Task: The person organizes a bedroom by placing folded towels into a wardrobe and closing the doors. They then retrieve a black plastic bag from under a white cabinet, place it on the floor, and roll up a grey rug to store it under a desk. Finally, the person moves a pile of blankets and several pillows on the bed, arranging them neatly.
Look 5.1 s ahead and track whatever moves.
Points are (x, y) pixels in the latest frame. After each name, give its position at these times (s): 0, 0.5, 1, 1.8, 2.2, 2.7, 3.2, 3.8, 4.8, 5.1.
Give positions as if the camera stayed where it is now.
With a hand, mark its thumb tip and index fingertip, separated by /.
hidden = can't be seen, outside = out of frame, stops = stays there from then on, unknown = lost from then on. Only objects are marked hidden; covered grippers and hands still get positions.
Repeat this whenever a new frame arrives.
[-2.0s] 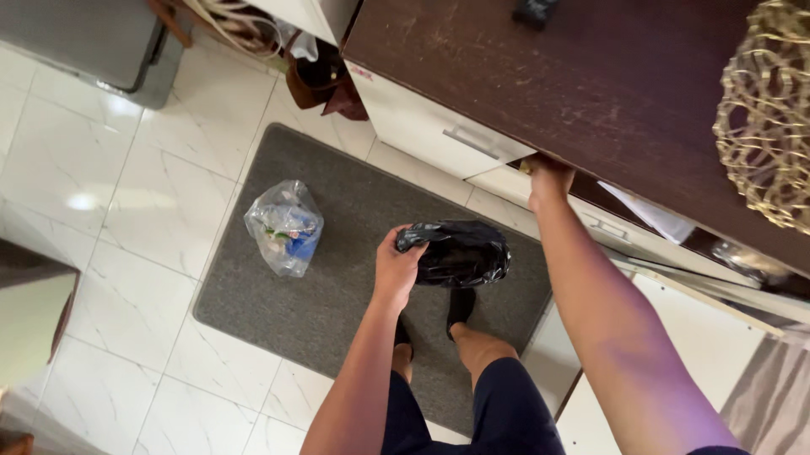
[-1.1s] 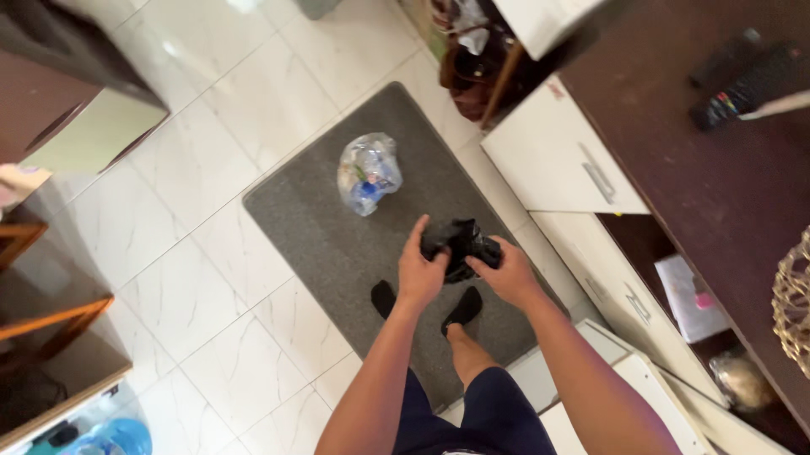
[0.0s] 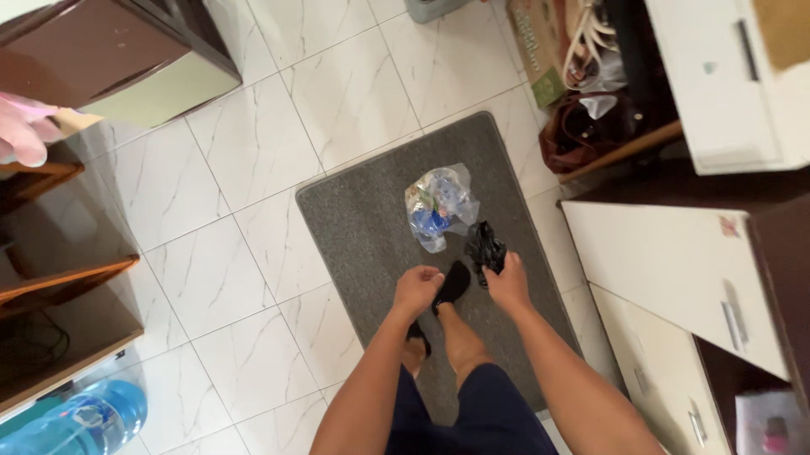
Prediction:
black plastic bag: (485, 250) (453, 255) (430, 234) (432, 233) (436, 235) (423, 212) (434, 144) (448, 70) (430, 90) (430, 90)
clear plastic bag of trash: (440, 206) (440, 206) (411, 197) (426, 204) (438, 210) (447, 191) (463, 123) (476, 47) (444, 146) (444, 146)
left hand: (439, 275)/(434, 271) (443, 269)/(438, 260) (412, 236)/(411, 233) (409, 230)/(384, 222) (416, 231)/(399, 219) (406, 197)/(400, 182) (414, 115)/(413, 101) (436, 13)/(434, 3) (493, 67)/(508, 64) (500, 116)/(516, 119)
right hand: (484, 266)/(497, 250) (453, 253)/(443, 244) (417, 235)/(416, 236) (444, 213)/(442, 203) (460, 208)/(471, 183) (487, 174)/(491, 161) (502, 95)/(510, 82) (518, 7)/outside (509, 95)/(525, 96) (495, 138)/(515, 144)

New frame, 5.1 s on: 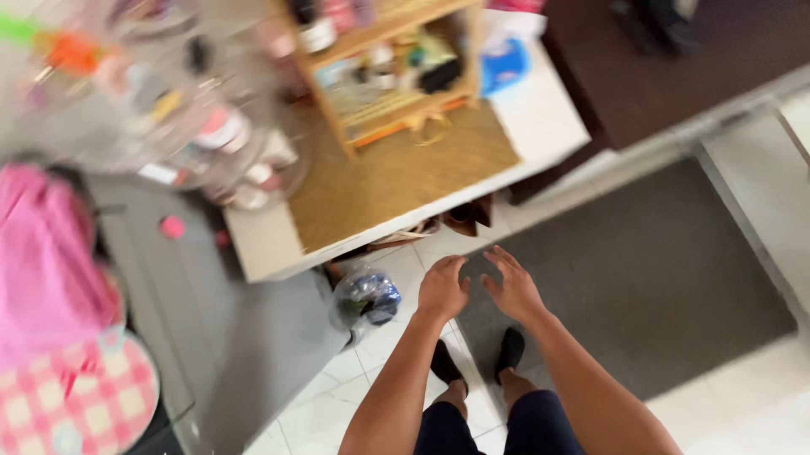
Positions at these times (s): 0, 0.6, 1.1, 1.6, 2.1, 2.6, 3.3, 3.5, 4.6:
grey rug: (623, 297) (623, 297) (623, 297) (623, 297) (647, 310) (689, 323) outside outside outside
left hand: (466, 281)/(464, 260) (532, 364)/(539, 352) (567, 372)/(567, 363) (548, 322)/(540, 314) (551, 304)/(542, 301) (571, 308)/(568, 306) outside outside outside
right hand: (484, 279)/(486, 254) (549, 388)/(564, 376) (590, 429)/(594, 426) (587, 386)/(586, 389) (600, 380)/(596, 380) (629, 399)/(625, 397) outside outside unknown

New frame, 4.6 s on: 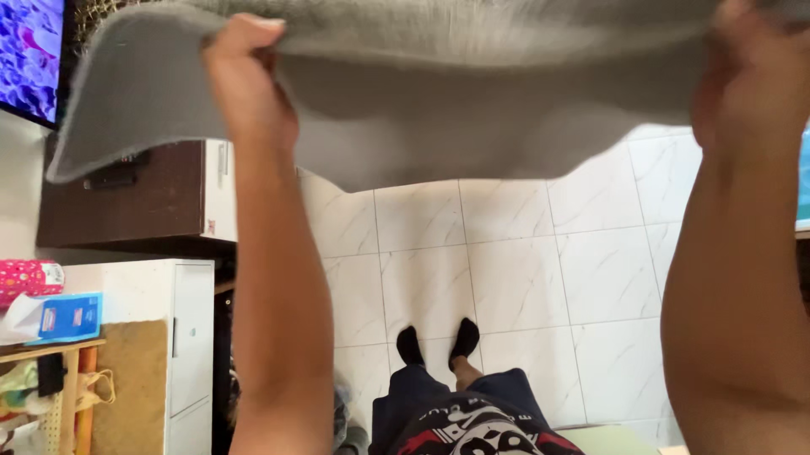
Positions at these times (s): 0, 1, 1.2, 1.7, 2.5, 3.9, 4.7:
grey rug: (456, 101) (456, 116) (444, 127) (419, 90) (418, 207) (438, 220) (435, 221)
left hand: (290, 35)/(259, 21) outside outside outside/(200, 9) (347, 258)/(348, 276) (397, 320)/(385, 322) (396, 265)/(387, 264)
right hand: (747, 11)/outside (716, 3)/outside (665, 1)/outside outside (567, 239)/(574, 240) (528, 284)/(551, 277) (488, 250)/(496, 248)

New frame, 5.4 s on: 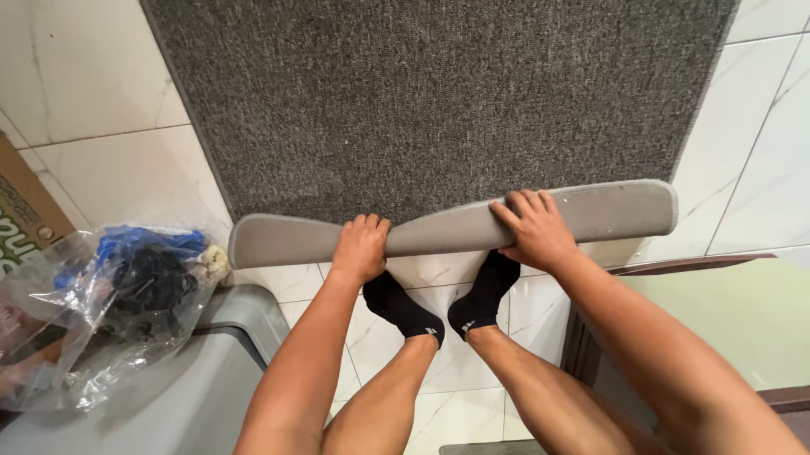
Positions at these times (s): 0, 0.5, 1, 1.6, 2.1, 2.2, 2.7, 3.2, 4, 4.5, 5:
grey rug: (443, 114) (442, 123) (430, 123) (421, 126) (403, 137) (397, 141) (377, 154) (357, 158) (329, 143) (353, 121) (368, 134)
left hand: (377, 252)/(385, 229) (356, 268)/(354, 238) (354, 277)/(353, 227) (343, 269)/(346, 233) (308, 277)/(297, 237) (307, 281)/(292, 239) (308, 282)/(285, 233) (303, 244)/(292, 206) (324, 267)/(305, 211) (333, 258)/(317, 201) (332, 238)/(331, 207)
right hand: (505, 253)/(498, 204) (500, 249)/(510, 220) (498, 226)/(516, 217) (505, 255)/(490, 205) (493, 235)/(484, 198) (493, 243)/(481, 204) (476, 241)/(463, 201) (451, 185)/(447, 163) (432, 216)/(431, 210) (461, 164)/(460, 150) (477, 178)/(467, 165)

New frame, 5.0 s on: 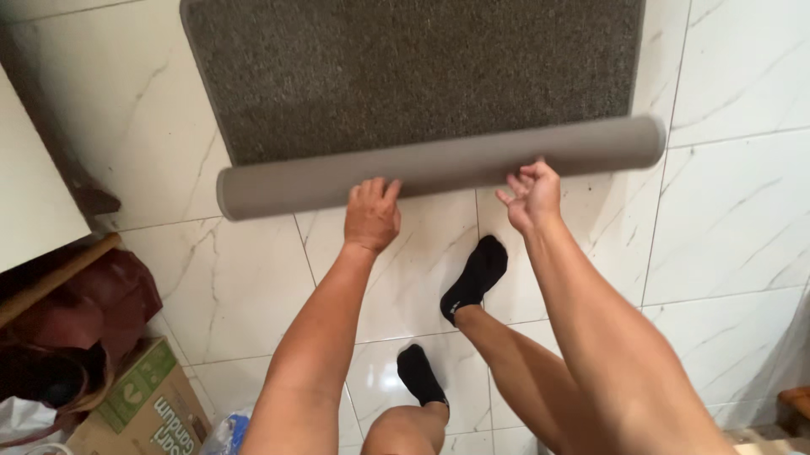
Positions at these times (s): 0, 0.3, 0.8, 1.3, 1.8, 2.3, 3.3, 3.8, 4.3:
grey rug: (433, 120) (423, 94) (434, 85) (445, 94) (355, 135) (662, 415) hidden hidden hidden
left hand: (390, 209)/(392, 182) (386, 188)/(386, 138) (381, 114)/(355, 123) (394, 101)/(396, 106) (388, 169)/(383, 151) (434, 360)/(452, 325) unknown
right hand: (527, 170)/(518, 157) (515, 162)/(516, 151) (452, 115)/(458, 57) (443, 85)/(437, 46) (421, 183)/(422, 107) outside/(657, 328) unknown

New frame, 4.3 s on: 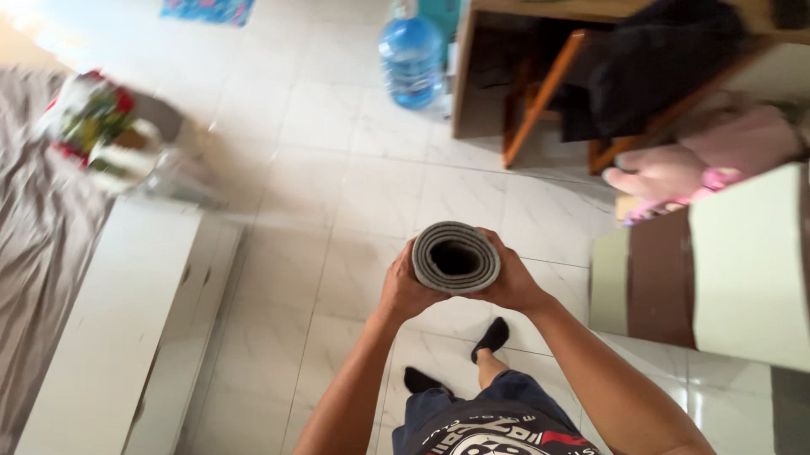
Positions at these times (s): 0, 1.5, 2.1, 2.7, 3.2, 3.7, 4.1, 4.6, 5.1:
grey rug: (456, 259) (602, 122) (611, 143) (645, 133) (665, 100) (606, 35) stops
left hand: (458, 289)/(435, 239) (603, 111)/(617, 85) (606, 122)/(636, 99) (618, 106)/(631, 99) (620, 75)/(632, 67) (576, 3)/outside outside (389, 8)/outside (273, 40)/(255, 19)
right hand: (455, 292)/(466, 229) (610, 116)/(644, 105) (622, 131)/(651, 136) (662, 121)/(695, 131) (670, 93)/(695, 86) (583, 12)/outside (532, 1)/outside (425, 14)/outside (312, 22)/outside

